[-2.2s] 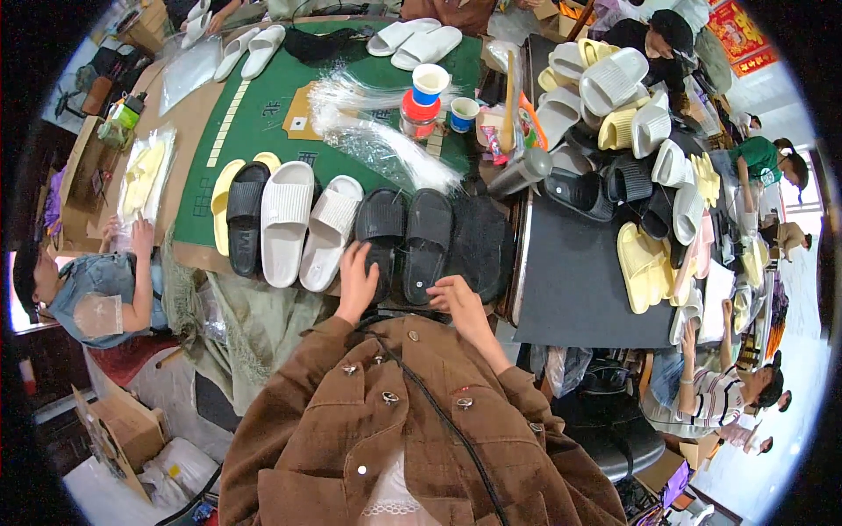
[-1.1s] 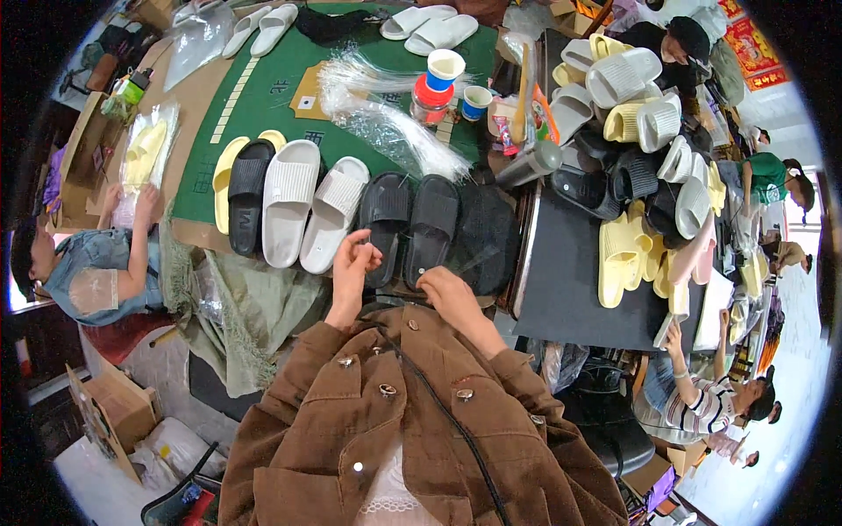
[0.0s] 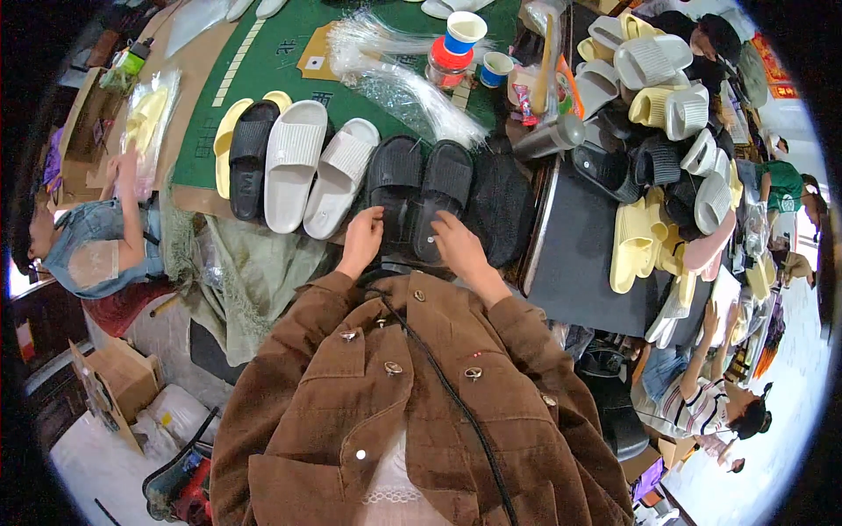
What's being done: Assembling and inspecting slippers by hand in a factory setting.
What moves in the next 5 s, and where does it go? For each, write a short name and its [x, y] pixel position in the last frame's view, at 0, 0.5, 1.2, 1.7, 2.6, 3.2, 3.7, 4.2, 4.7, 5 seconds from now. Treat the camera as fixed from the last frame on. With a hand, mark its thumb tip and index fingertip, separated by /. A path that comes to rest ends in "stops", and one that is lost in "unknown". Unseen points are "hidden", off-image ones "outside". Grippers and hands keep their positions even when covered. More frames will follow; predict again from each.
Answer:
black slipper (left foot): [393, 188] [394, 188] [395, 186] [394, 184] [397, 187] [391, 195] [391, 193] [390, 195] [388, 186] [378, 177]
thin clear plastic tie: hidden hidden hidden hidden hidden [444, 158] [441, 161] [417, 154] [413, 157] [414, 167]
left hand: [380, 221]/[380, 209] [420, 221]/[398, 187] [426, 213]/[408, 191] [426, 202]/[410, 196] [432, 204]/[419, 211] [429, 212]/[419, 214] [428, 214]/[414, 208] [424, 226]/[415, 207] [403, 210]/[401, 202] [415, 184]/[417, 165]
right hand: [438, 238]/[435, 224] [433, 223]/[433, 196] [435, 225]/[435, 197] [434, 231]/[425, 210] [443, 158]/[452, 164] [454, 149]/[449, 150] [441, 155]/[443, 149] [420, 151]/[419, 151] [426, 153]/[423, 162] [420, 172]/[417, 181]

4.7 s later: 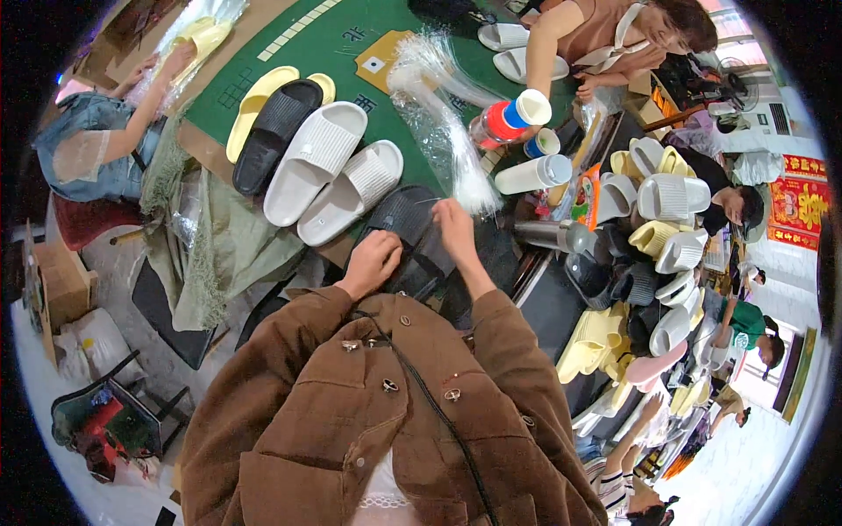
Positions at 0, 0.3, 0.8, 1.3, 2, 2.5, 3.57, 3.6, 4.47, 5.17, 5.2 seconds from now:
black slipper (left foot): [396, 224] [393, 215] [392, 231] [399, 234] [392, 253] [407, 269] [408, 260] stops
black slipper (right foot): [430, 255] [451, 243] [431, 255] [440, 252] [437, 261] [422, 290] [439, 287] [439, 287] [440, 286] [440, 295] [440, 295]
thin clear plastic tie: [428, 203] [428, 216] [434, 231] [433, 249] [427, 261] [421, 268] [425, 271] [425, 271] [425, 271] [421, 261] [419, 260]
left hand: [399, 250]/[401, 242] [422, 233]/[431, 216] [424, 240]/[423, 236] [422, 254]/[425, 247] [417, 273]/[429, 266] [406, 257]/[409, 234] [418, 275]/[421, 267] [418, 274]/[421, 266] [419, 273]/[421, 271] [399, 268]/[406, 259] [398, 267]/[405, 258]
right hand: [441, 205]/[435, 211] [431, 224]/[425, 230] [440, 247]/[442, 236] [442, 256]/[437, 255] [431, 277]/[428, 258] [439, 273]/[435, 270] [427, 282]/[430, 278] [428, 282]/[431, 277] [429, 281]/[431, 273] [578, 323]/[577, 315] [589, 334]/[587, 326]

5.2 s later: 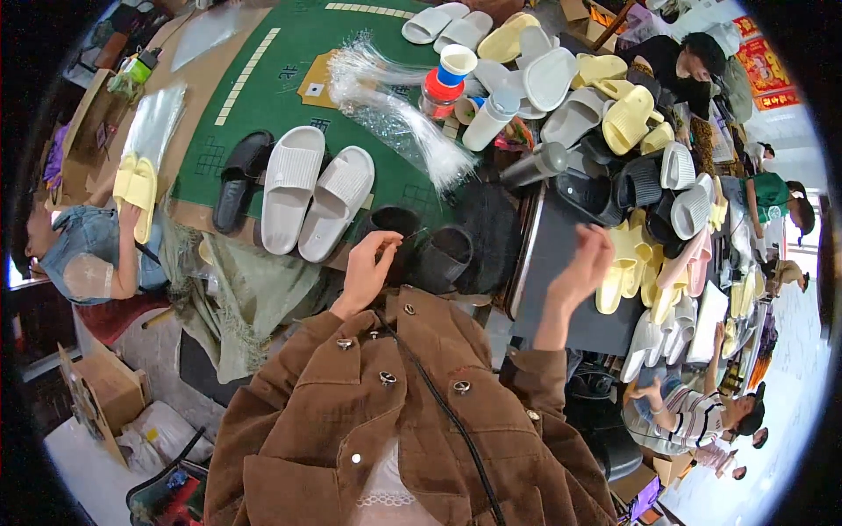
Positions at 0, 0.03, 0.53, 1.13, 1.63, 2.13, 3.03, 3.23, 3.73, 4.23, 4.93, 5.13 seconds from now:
black slipper (left foot): [388, 229] [387, 229] [387, 231] [391, 230] [319, 184] [344, 185] [231, 151] stops
black slipper (right foot): [439, 258] [439, 258] [439, 258] [438, 260] [371, 215] [385, 210] [261, 169] [259, 182] stops
white slipper (left foot): hidden hidden [641, 329] [641, 329] [641, 329] [641, 329] [641, 329] [641, 329] [632, 329] [623, 330] [567, 316] [564, 316]
white slipper (right foot): hidden hidden hidden hidden hidden hidden [644, 344] [644, 344] [644, 344] [644, 344] [586, 347] [582, 350]
left hand: [394, 247]/[397, 237] [392, 247]/[396, 236] [415, 261]/[433, 238] [435, 259]/[429, 241] [384, 188]/[375, 177] [387, 244]/[402, 213] [264, 198]/[265, 170] [307, 210]/[305, 182] [351, 257]/[353, 229] stops
right hand: [584, 233]/[580, 227] [600, 240]/[596, 233] [556, 276]/[554, 274] [539, 283]/[537, 282] [538, 281]/[537, 281] [539, 282]/[537, 282] [536, 282]/[535, 281] [540, 285]/[539, 284] [627, 330]/[632, 336] [613, 328]/[608, 328] [554, 312]/[549, 315] [556, 310]/[548, 312]

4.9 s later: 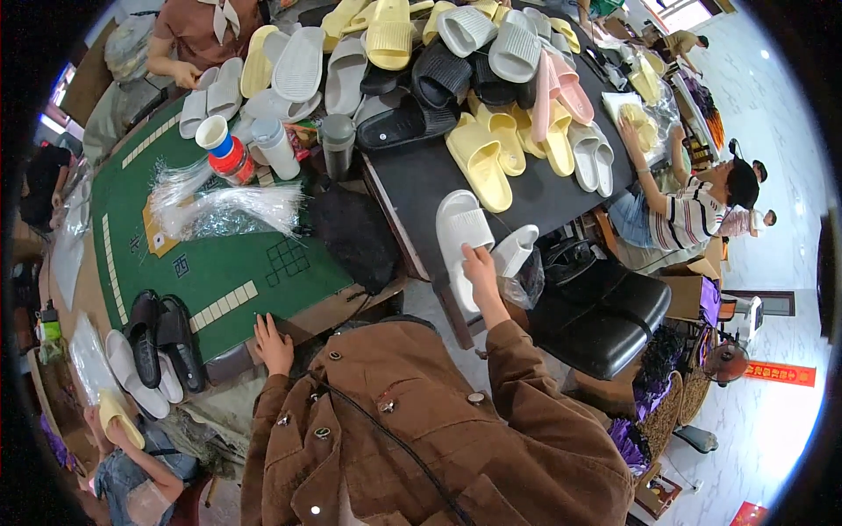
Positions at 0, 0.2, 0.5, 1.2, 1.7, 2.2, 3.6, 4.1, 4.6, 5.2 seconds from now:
white slipper (left foot): [464, 245] [463, 245] [459, 211] [430, 224] [430, 224] [420, 227] [259, 296] [250, 302] [248, 309] [248, 309]
white slipper (right foot): [514, 250] [512, 256] [513, 241] [492, 223] [473, 210] [461, 210] [295, 275] [284, 284] [268, 293] [268, 293]
right hand: [463, 244]/[462, 250] [463, 241]/[460, 247] [449, 228]/[450, 226] [485, 246]/[494, 236] [456, 222]/[474, 194] [439, 221]/[437, 191] [441, 229]/[443, 215] [398, 239]/[387, 234] [305, 308]/[280, 278] [324, 304]/[315, 302]

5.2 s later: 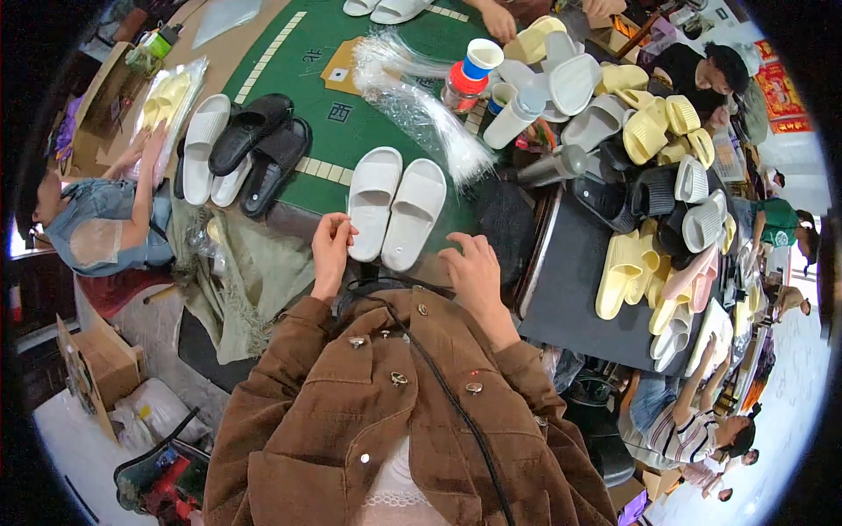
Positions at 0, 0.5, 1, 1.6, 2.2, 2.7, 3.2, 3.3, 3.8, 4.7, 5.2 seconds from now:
left hand: [347, 222]/[347, 218] [368, 237]/[371, 232] [376, 228]/[372, 215] [397, 239]/[380, 202] [401, 234]/[389, 201] [398, 232]/[389, 201] [394, 220]/[388, 200] [395, 220]/[390, 200] [401, 218]/[391, 210] [401, 235]/[393, 227] [399, 230]/[391, 225]
right hand: [451, 263]/[448, 255] [407, 262]/[400, 261] [408, 250]/[402, 248] [405, 230]/[398, 212] [407, 236]/[394, 206] [410, 240]/[395, 205] [408, 242]/[393, 208] [410, 239]/[394, 211] [442, 181]/[433, 176] [428, 176]/[423, 174] [433, 169]/[435, 169]

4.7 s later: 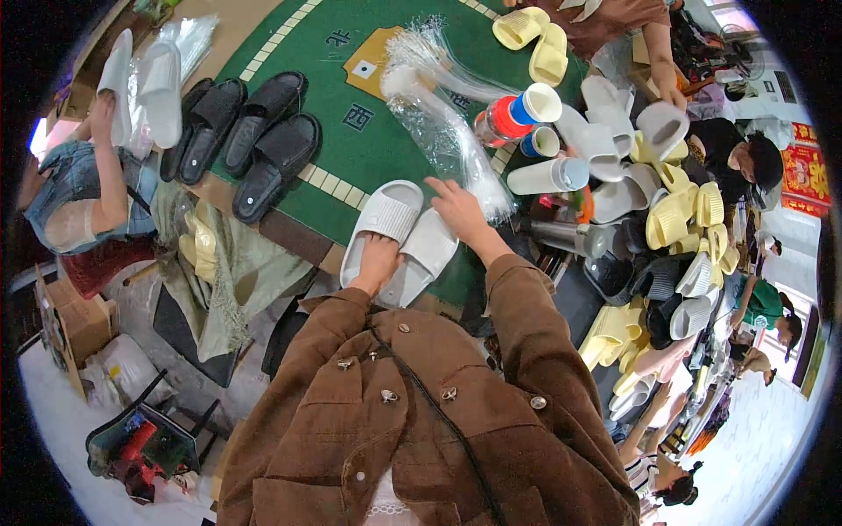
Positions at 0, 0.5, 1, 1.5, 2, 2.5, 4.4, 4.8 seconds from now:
white slipper (left foot): [382, 230] [381, 229] [390, 236] [386, 249] [392, 265] [392, 273] [382, 242] [341, 224]
white slipper (right foot): [422, 254] [422, 254] [441, 253] [442, 267] [439, 290] [435, 300] [430, 262] [389, 236]
thin clear plastic tie: hidden [447, 196] [427, 235] [431, 257] [435, 272] [433, 277] hidden hidden
left hand: [400, 260]/[393, 250] [400, 258]/[392, 250] [419, 246]/[428, 234] [422, 261]/[424, 255] [423, 275]/[427, 268] [425, 284]/[427, 277] [396, 297]/[404, 275] [363, 248]/[361, 241]
right hand: [441, 209]/[437, 205] [449, 204]/[450, 203] [425, 258]/[428, 253] [436, 271]/[439, 266] [450, 273]/[444, 270] [440, 284]/[438, 279] [592, 365]/[592, 356] [548, 353]/[546, 347]

